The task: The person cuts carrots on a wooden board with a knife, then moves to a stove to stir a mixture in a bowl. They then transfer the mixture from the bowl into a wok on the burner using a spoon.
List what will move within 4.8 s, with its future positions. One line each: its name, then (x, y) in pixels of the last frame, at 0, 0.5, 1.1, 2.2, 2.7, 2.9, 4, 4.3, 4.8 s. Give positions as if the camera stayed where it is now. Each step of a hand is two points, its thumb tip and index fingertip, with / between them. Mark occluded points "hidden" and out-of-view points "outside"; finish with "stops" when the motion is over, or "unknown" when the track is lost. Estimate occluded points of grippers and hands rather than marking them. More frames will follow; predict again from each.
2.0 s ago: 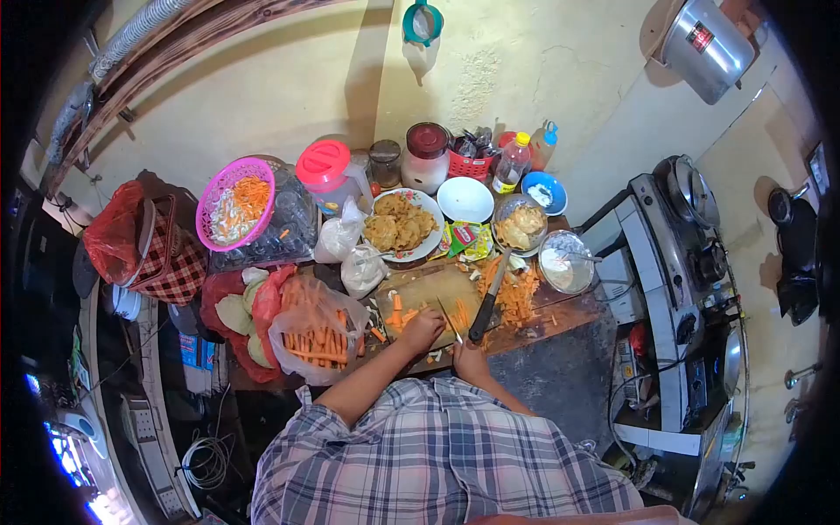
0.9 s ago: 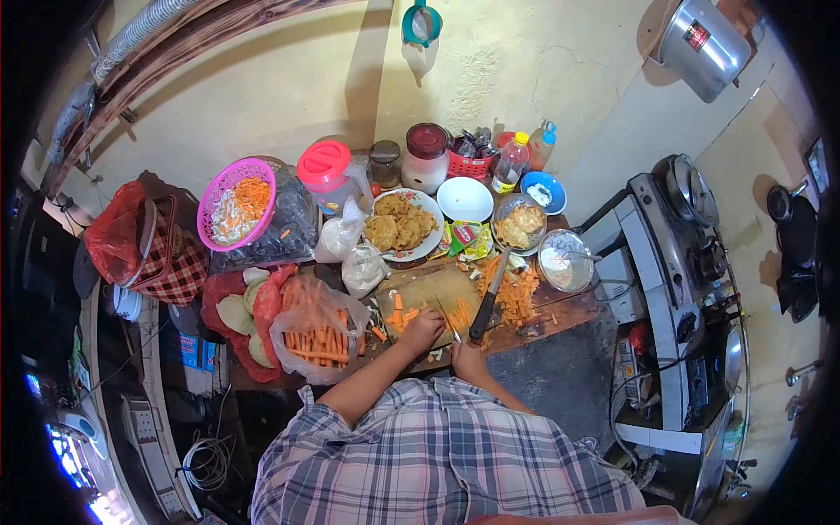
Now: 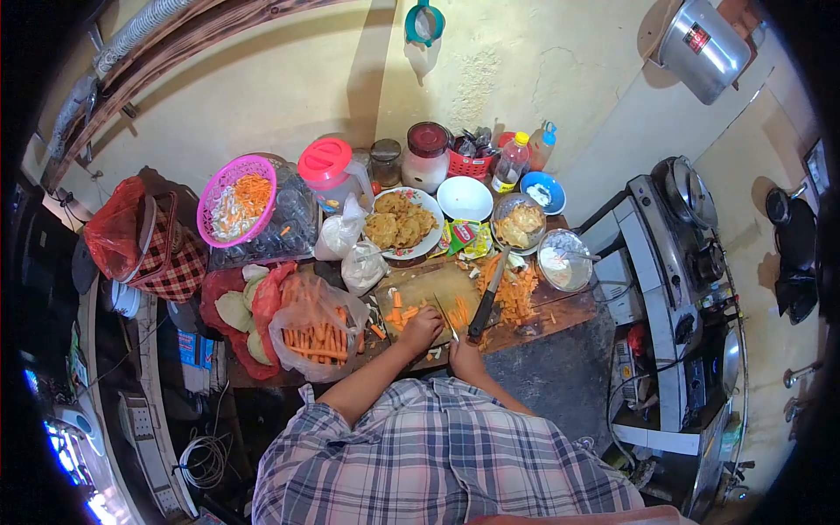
small kitchen knife: (448, 320) (444, 319) (448, 322) (454, 322) (472, 337) (486, 344) (472, 338) (471, 341) (458, 329)
left hand: (441, 328)/(441, 324) (442, 327)/(441, 323) (443, 328)/(442, 323) (442, 321)/(442, 307) (461, 336)/(464, 307) (455, 329)/(455, 297) (440, 317)/(442, 311) (443, 328)/(445, 323) (448, 328)/(449, 324)
right hand: (451, 340)/(460, 341) (449, 340)/(457, 338) (452, 341)/(459, 340) (468, 338)/(474, 343) (485, 355)/(491, 351) (491, 356)/(497, 353) (477, 344)/(476, 351) (469, 351)/(476, 352) (466, 350)/(474, 347)

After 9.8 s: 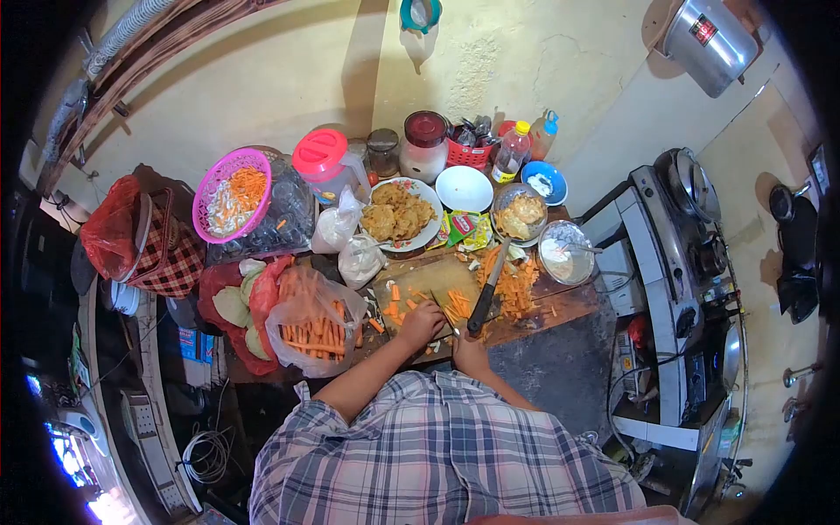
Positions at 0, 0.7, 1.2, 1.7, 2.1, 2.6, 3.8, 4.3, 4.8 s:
carrot piece: hidden hidden hidden hidden (410, 303) (410, 304) (446, 321) stops
left hand: (441, 324)/(442, 320) (442, 324)/(443, 318) (442, 325)/(443, 319) (442, 326)/(441, 321) (441, 319)/(446, 307) (411, 309)/(410, 304) (441, 324)/(444, 320) stops

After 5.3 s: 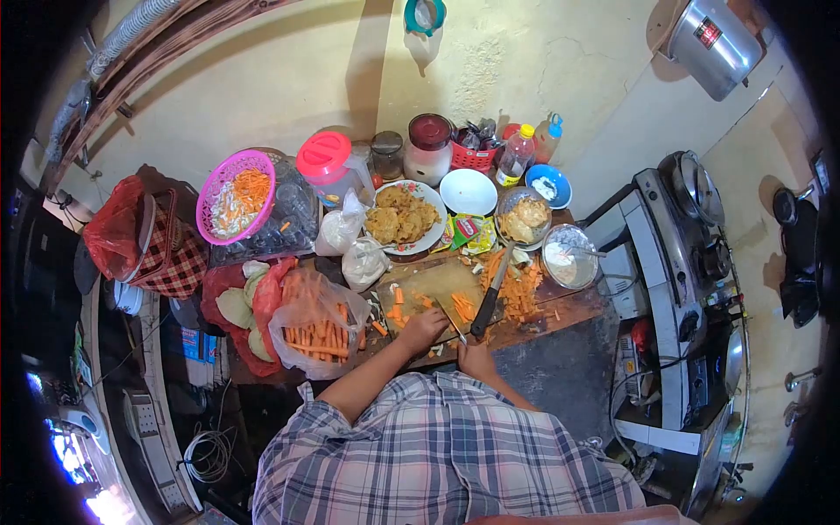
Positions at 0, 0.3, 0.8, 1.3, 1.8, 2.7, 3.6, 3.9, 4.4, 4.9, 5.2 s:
carrot piece: hidden hidden hidden hidden hidden hidden (425, 306) (447, 316) stops
left hand: (442, 329)/(445, 324) (442, 329)/(446, 324) (444, 330)/(447, 324) (443, 328)/(445, 323) (442, 327)/(444, 322) (444, 328)/(444, 322) (426, 310)/(425, 303) (448, 325)/(449, 319) stops

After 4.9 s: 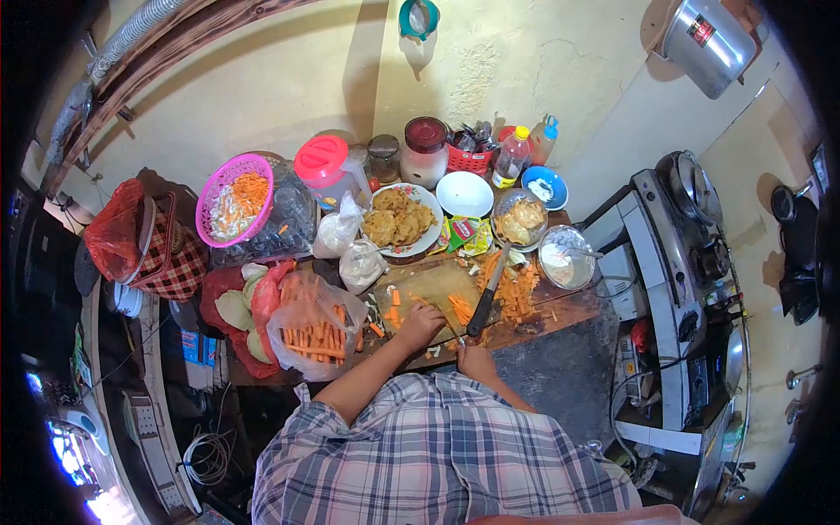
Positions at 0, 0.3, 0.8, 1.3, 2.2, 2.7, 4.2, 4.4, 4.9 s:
carrot piece: (396, 298) (396, 298) (396, 298) (396, 298) (396, 298) (396, 298) (398, 290) (440, 311) (438, 317)
left hand: (441, 327)/(442, 325) (441, 327)/(442, 324) (442, 328)/(443, 325) (441, 328)/(441, 325) (441, 328)/(440, 325) (440, 328)/(441, 323) (405, 295)/(407, 292) (442, 315)/(440, 312) (435, 325)/(437, 322)

